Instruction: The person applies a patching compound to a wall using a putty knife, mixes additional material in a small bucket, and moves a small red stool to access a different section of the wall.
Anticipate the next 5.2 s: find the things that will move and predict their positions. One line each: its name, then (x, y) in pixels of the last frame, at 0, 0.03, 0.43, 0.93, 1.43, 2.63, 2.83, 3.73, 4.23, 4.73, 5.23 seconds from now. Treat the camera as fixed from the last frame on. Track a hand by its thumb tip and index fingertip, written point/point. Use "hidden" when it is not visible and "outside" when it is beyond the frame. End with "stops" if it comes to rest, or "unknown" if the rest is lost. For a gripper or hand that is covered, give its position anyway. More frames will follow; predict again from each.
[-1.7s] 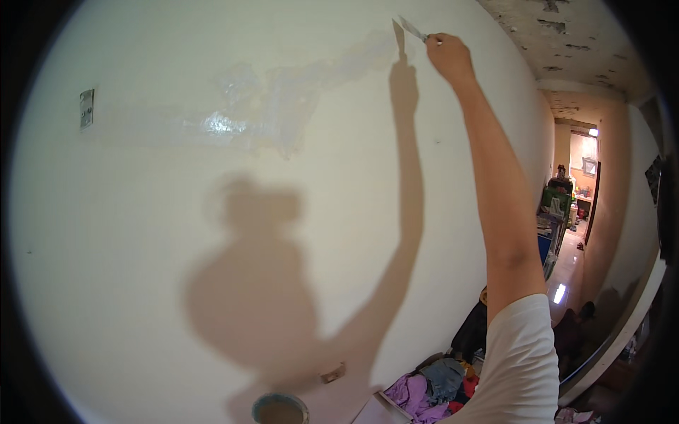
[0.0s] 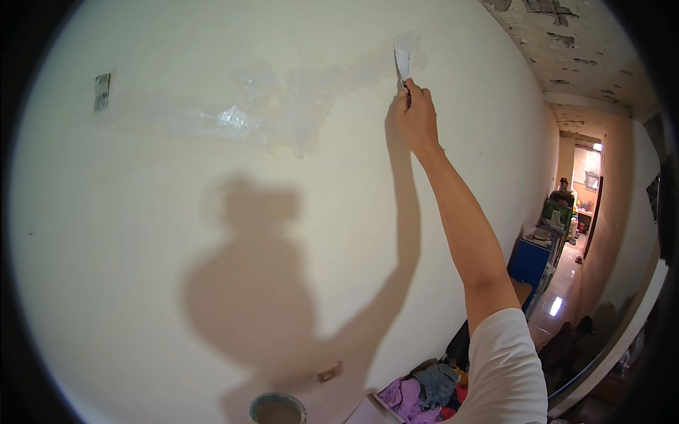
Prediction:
metal putty knife with black handle: (404, 76) (407, 76) (419, 64) (443, 42) (430, 45) (408, 56) (418, 47) (419, 67) (393, 83) (398, 86) (332, 366)
right hand: (407, 90)/(411, 82) (410, 91)/(414, 82) (418, 75)/(423, 69) (450, 42)/(454, 45) (439, 39)/(447, 52) (419, 47)/(430, 60) (430, 39)/(438, 53) (428, 57)/(437, 74) (406, 73)/(420, 89) (433, 76)/(428, 90) (363, 363)/(352, 354)

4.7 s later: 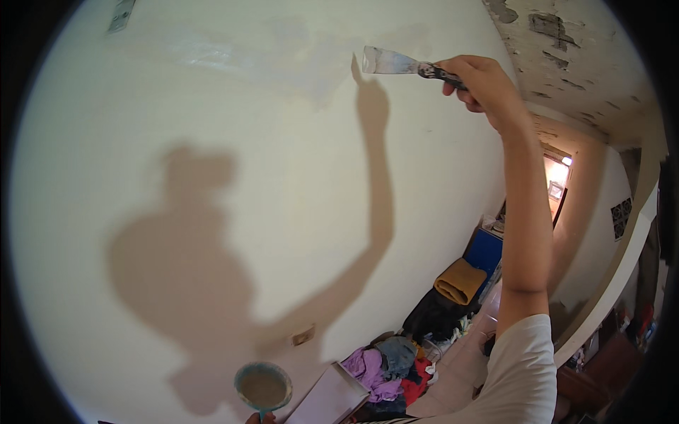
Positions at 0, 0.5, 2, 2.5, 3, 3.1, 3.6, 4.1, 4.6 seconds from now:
metal putty knife with black handle: (414, 67) (321, 322) (316, 285) (413, 115) (393, 93) (379, 92) (389, 98) (370, 88) (372, 84)
small teal bucket with handle: (263, 387) (244, 378) (250, 382) (247, 389) (251, 388) (254, 388) (246, 393) (249, 390) (253, 385)
left hand: (269, 417)/outside (256, 409)/(263, 420) (265, 419)/(265, 415) (258, 419)/(267, 421) outside/(268, 422) (266, 422)/(270, 422) (259, 423)/(266, 423) (259, 418)/(268, 422) (264, 415)/(269, 420)
right hand: (447, 66)/(437, 76) (354, 317)/(341, 308) (344, 304)/(334, 292) (432, 139)/(429, 138) (403, 111)/(403, 99) (384, 120)/(387, 103) (380, 128)/(392, 106) (359, 121)/(374, 101) (359, 114)/(378, 92)

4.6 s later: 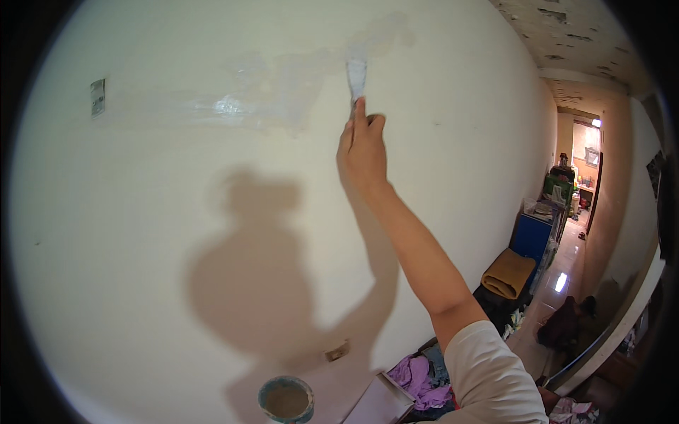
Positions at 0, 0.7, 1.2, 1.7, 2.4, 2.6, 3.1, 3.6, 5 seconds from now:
metal putty knife with black handle: (358, 91) (369, 91) (371, 81) (376, 81) (340, 118) (358, 98) (325, 128) (320, 139) (298, 387)
small teal bucket with handle: (286, 400) (289, 401) (291, 404) (293, 403) (291, 406) (292, 405) (292, 410) (293, 411) (287, 417)
right hand: (352, 126)/(367, 98) (364, 122)/(378, 97) (365, 112)/(377, 94) (371, 105)/(383, 90) (352, 146)/(358, 125) (356, 133)/(363, 108) (329, 167)/(340, 135) (326, 176)/(338, 143) (324, 393)/(311, 396)

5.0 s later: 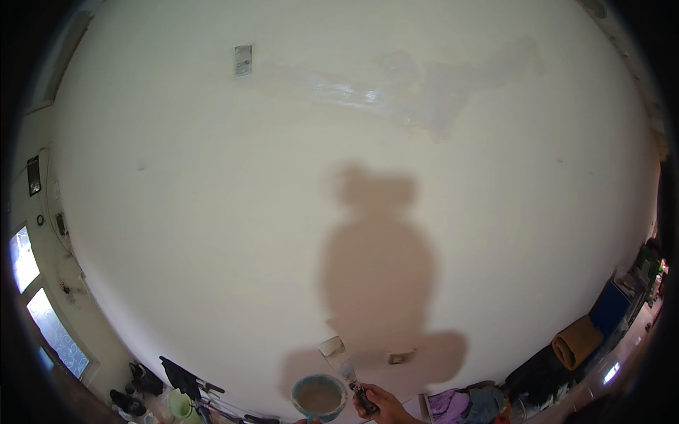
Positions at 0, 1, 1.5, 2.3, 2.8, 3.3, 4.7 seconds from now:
metal putty knife with black handle: (349, 375) (450, 242) (450, 72) (432, 73) (430, 141) (343, 358) (342, 393)
small teal bucket with handle: (319, 397) (307, 391) (311, 391) (301, 392) (301, 395) (296, 393) (314, 395)
left hand: (317, 420)/outside outside/(307, 422) outside/(312, 423) outside/(306, 423) outside outside/(301, 422) outside/(312, 423)
right hand: (370, 389)/(355, 388) (455, 270)/(452, 248) (452, 106)/(458, 80) (436, 107)/(444, 81) (438, 177)/(445, 145) (359, 371)/(354, 361) (358, 402)/(351, 400)

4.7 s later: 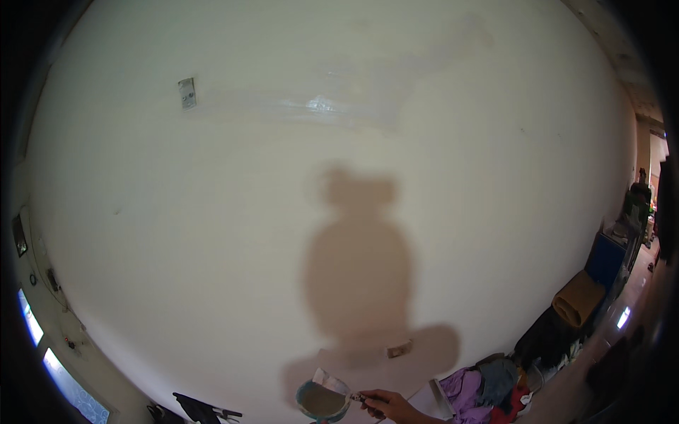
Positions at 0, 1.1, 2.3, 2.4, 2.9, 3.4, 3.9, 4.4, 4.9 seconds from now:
metal putty knife with black handle: (348, 393) (366, 389) (340, 381) (336, 384) (333, 389) (342, 382) (367, 383) (428, 280) (496, 117)
small teal bucket with handle: (323, 400) (341, 395) (330, 396) (330, 397) (329, 398) (329, 394) (330, 391) (327, 389) (323, 387)
left hand: outside outside outside outside outside outside (329, 422)/outside (322, 417)/(326, 421) (320, 417)/(324, 421)
right hand: (365, 399)/(359, 398) (386, 400)/(378, 392) (346, 378)/(350, 376) (339, 382)/(344, 380) (331, 391)/(337, 386) (348, 376)/(351, 377) (401, 363)/(392, 371) (454, 302)/(439, 290) (513, 148)/(505, 135)

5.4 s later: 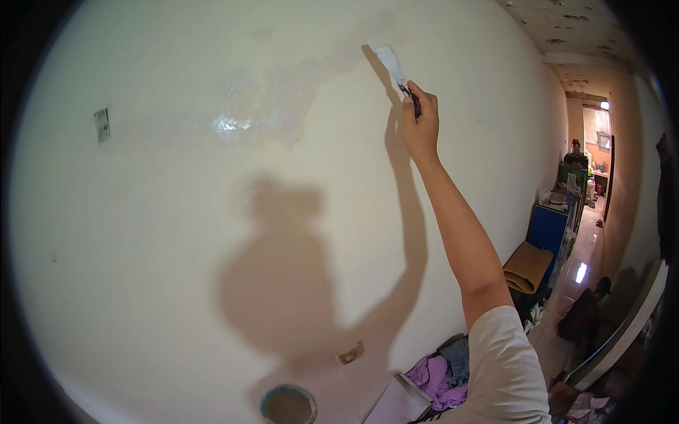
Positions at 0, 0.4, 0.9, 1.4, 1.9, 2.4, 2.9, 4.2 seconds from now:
metal putty knife with black handle: (400, 79) (396, 62) (393, 59) (397, 46) (396, 48) (395, 58) (346, 101) (322, 166)
right hand: (408, 100)/(410, 85) (403, 80)/(404, 68) (402, 75)/(403, 65) (398, 55)/(402, 53) (394, 56)/(399, 55) (391, 69)/(398, 68) (354, 115)/(359, 109) (329, 194)/(335, 174)

